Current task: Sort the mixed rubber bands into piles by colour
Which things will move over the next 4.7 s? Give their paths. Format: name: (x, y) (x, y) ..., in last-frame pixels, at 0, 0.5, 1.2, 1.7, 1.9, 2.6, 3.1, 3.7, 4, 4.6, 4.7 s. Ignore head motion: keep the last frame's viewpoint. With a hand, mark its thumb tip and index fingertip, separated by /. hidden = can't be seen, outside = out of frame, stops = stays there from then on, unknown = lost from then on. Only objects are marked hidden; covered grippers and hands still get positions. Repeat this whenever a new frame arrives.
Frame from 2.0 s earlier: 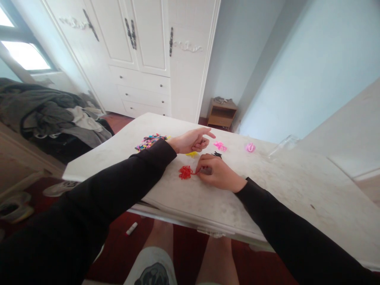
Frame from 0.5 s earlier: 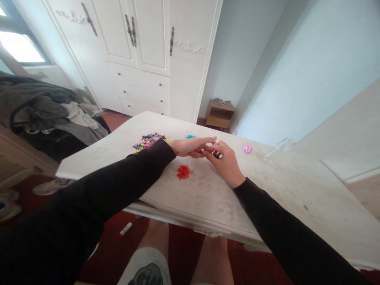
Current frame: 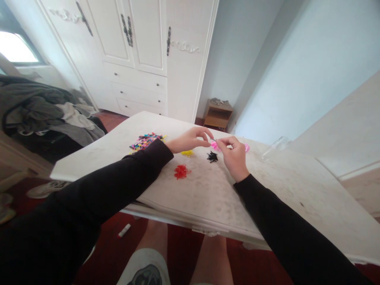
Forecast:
black rubber band: (214, 140) (214, 139) (213, 141) (213, 142) (212, 141) (213, 140) (220, 139) (215, 152) hidden hidden hidden
left hand: (212, 144)/(212, 141) (212, 140)/(209, 141) (211, 141)/(208, 144) (210, 141)/(207, 144) (210, 140)/(207, 145) (205, 140)/(204, 143) (207, 139)/(204, 141) (203, 130)/(207, 132) (200, 146)/(210, 134) (211, 155)/(222, 139) (211, 153)/(221, 139)
right hand: (217, 140)/(216, 144) (215, 141)/(216, 140) (216, 141)/(217, 145) (215, 140)/(216, 146) (215, 140)/(216, 145) (219, 140)/(221, 144) (224, 138)/(226, 143) (216, 150)/(216, 153) (219, 145)/(218, 146) (208, 151)/(208, 154) (209, 149)/(210, 152)

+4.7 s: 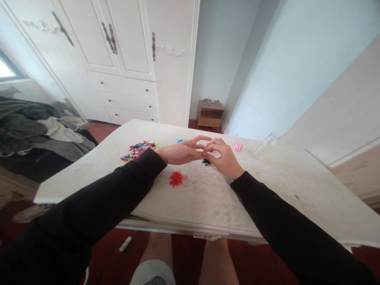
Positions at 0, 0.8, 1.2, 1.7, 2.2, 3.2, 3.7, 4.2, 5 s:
yellow rubber band: hidden (205, 147) (207, 142) (205, 146) (204, 147) (205, 142) (183, 152) hidden hidden
left hand: (204, 157)/(213, 142) (202, 149)/(201, 150) (195, 143)/(195, 145) (200, 147)/(199, 149) (202, 147)/(200, 149) (194, 142)/(193, 144) (182, 153)/(182, 154) (184, 145)/(182, 146) (154, 149)/(155, 146)
right hand: (203, 153)/(204, 156) (208, 146)/(211, 149) (219, 140)/(220, 143) (207, 148)/(209, 146) (206, 148)/(206, 150) (217, 142)/(219, 144) (215, 145)/(217, 147) (214, 146)/(215, 149) (215, 148)/(214, 150)

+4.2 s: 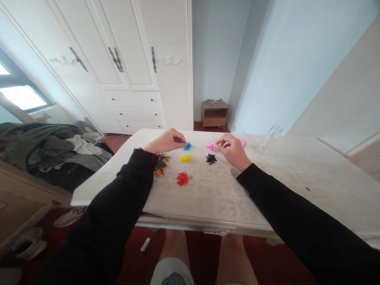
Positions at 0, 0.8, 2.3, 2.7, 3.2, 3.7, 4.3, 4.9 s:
blue rubber band: hidden hidden hidden hidden (183, 143) (208, 145) (203, 143) (208, 146)
left hand: (187, 147)/(185, 148) (161, 153)/(162, 151) (153, 153)/(157, 150) (156, 151)/(154, 146) (187, 148)/(183, 143) (212, 151)/(212, 138) (206, 145)/(206, 145) (212, 151)/(211, 149)
right hand: (215, 145)/(217, 147) (217, 147)/(216, 148) (215, 149)/(216, 151) (215, 150)/(216, 152) (211, 150)/(210, 152) (208, 150)/(207, 148) (210, 145)/(211, 147) (212, 143)/(213, 147)

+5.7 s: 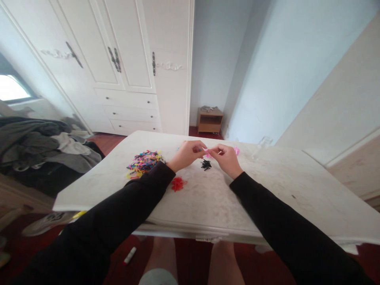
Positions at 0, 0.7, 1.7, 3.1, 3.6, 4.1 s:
left hand: (209, 153)/(206, 152) (204, 150)/(202, 151) (196, 145)/(195, 147) (205, 153)/(203, 148) (208, 155)/(205, 149) (206, 155)/(205, 153)
right hand: (207, 150)/(210, 155) (210, 149)/(210, 153) (219, 143)/(218, 147) (214, 152)/(214, 153) (208, 151)/(208, 151) (207, 152)/(210, 155)

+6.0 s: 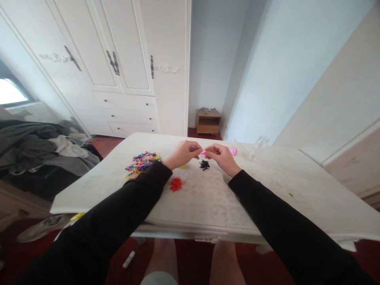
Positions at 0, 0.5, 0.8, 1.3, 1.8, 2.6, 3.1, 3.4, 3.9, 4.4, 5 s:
yellow rubber band: (203, 150) (204, 150) (204, 150) (206, 145) (181, 155) hidden hidden hidden hidden hidden hidden
blue rubber band: hidden (197, 149) (197, 149) (193, 144) (179, 151) (180, 155) (183, 153) (196, 158) (199, 157) (203, 152) (201, 154)
left hand: (203, 152)/(202, 154) (204, 151)/(202, 154) (204, 151)/(202, 155) (197, 145)/(197, 148) (182, 156)/(181, 158) (181, 159)/(180, 162) (184, 157)/(185, 157) (201, 163)/(193, 160) (203, 162)/(198, 160) (194, 155)/(193, 156) (200, 156)/(198, 155)
right hand: (204, 153)/(206, 152) (204, 152)/(206, 152) (205, 150)/(207, 151) (215, 144)/(217, 145) (213, 148)/(214, 150) (209, 153)/(210, 154) (207, 155)/(207, 156) (201, 163)/(198, 161) (202, 158)/(201, 160) (207, 154)/(207, 156) (203, 157)/(204, 158)

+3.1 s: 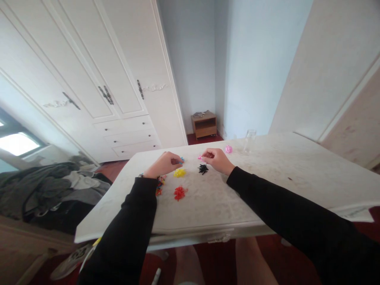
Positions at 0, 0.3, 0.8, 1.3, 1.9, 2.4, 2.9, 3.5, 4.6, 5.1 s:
blue rubber band: (180, 162) (192, 165) (195, 163) (198, 158) (196, 159) (196, 161) (193, 158) (191, 155) (178, 158) hidden
left hand: (182, 166)/(183, 165) (198, 168)/(190, 166) (198, 166)/(195, 165) (191, 162)/(190, 163) (195, 162)/(194, 161) (196, 163)/(193, 164) (187, 158)/(186, 160) (181, 154)/(179, 156) (178, 158)/(179, 160) (175, 156)/(176, 156)
right hand: (202, 159)/(203, 160) (198, 167)/(195, 166) (198, 163)/(197, 165) (201, 158)/(202, 160) (199, 161)/(200, 163) (199, 163)/(199, 164) (201, 157)/(202, 160) (203, 157)/(204, 159) (207, 155)/(208, 157) (206, 157)/(207, 159)

